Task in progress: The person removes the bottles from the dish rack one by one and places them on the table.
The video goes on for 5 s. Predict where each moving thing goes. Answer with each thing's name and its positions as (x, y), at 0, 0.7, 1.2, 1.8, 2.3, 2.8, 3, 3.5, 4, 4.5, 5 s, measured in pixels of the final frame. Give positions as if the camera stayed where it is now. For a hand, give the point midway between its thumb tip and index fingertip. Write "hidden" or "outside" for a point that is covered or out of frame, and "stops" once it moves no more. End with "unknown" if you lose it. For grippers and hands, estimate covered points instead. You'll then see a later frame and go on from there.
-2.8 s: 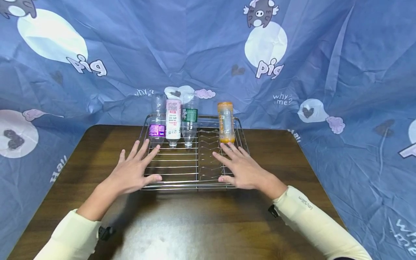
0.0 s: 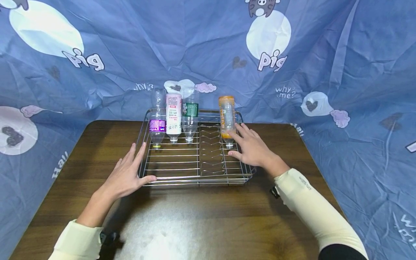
left hand: (152, 157) (150, 157) (150, 158) (148, 159) (144, 162) stops
right hand: (225, 140) (230, 130) (230, 123) (233, 116) (232, 114) (229, 116) (227, 117) stops

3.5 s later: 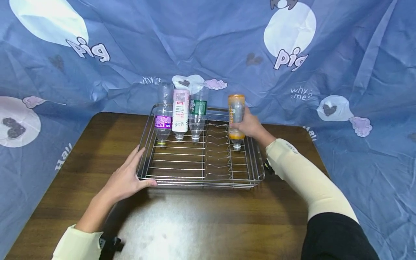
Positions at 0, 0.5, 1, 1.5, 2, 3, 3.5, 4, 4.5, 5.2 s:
clear plastic bottle with orange label: (237, 120) (236, 119) (236, 119) (237, 119) (239, 116) (246, 113) (250, 113) (250, 113) (247, 113) (243, 115)
right hand: (233, 116) (233, 116) (234, 116) (235, 117) (236, 116) (242, 113) (246, 114) (247, 114) (244, 114) (241, 115)

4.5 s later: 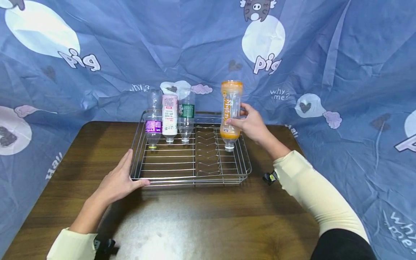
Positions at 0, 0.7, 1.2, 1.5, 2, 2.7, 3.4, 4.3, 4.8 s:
clear plastic bottle with orange label: (231, 113) (228, 115) (224, 117) (222, 119) (223, 119) (223, 122) (225, 126) (225, 127) (220, 128)
right hand: (228, 114) (225, 115) (221, 117) (219, 119) (221, 119) (222, 121) (223, 124) stops

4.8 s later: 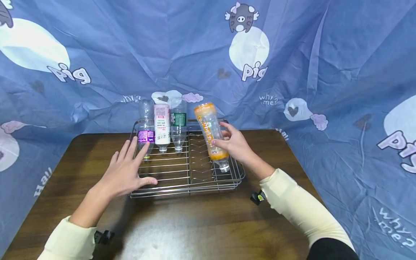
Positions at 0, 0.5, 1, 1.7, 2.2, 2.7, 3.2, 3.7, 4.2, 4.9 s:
clear plastic bottle with orange label: (212, 134) (207, 137) (204, 139) (195, 148) (192, 153) (190, 157) (189, 159) (185, 158) (171, 160) (147, 155)
left hand: (154, 160) (164, 147) (164, 145) unknown
right hand: (213, 132) (209, 134) (207, 136) (198, 144) (192, 147) (189, 152) (185, 154) (186, 152) (194, 145) (208, 141)

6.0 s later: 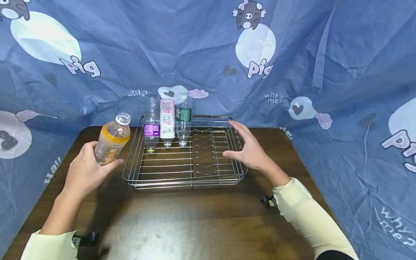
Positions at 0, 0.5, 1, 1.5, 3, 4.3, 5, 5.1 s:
clear plastic bottle with orange label: (112, 142) (99, 145) (99, 146) (94, 151) (97, 159) (99, 155) stops
left hand: (113, 152) (102, 152) (105, 158) (103, 157) (104, 164) (104, 164) (105, 171) (102, 173)
right hand: (223, 137) (223, 137) (224, 139) (226, 139) (227, 140) (228, 143) stops

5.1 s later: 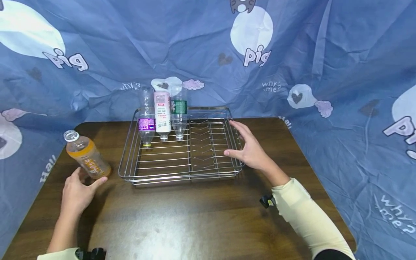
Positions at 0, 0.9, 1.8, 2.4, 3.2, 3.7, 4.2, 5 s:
left hand: (98, 170) (99, 173) (127, 148) (140, 128) (153, 118) (162, 117) (169, 115) (176, 114)
right hand: (224, 137) (222, 137) (226, 140) (227, 145) (231, 152) (232, 152) stops

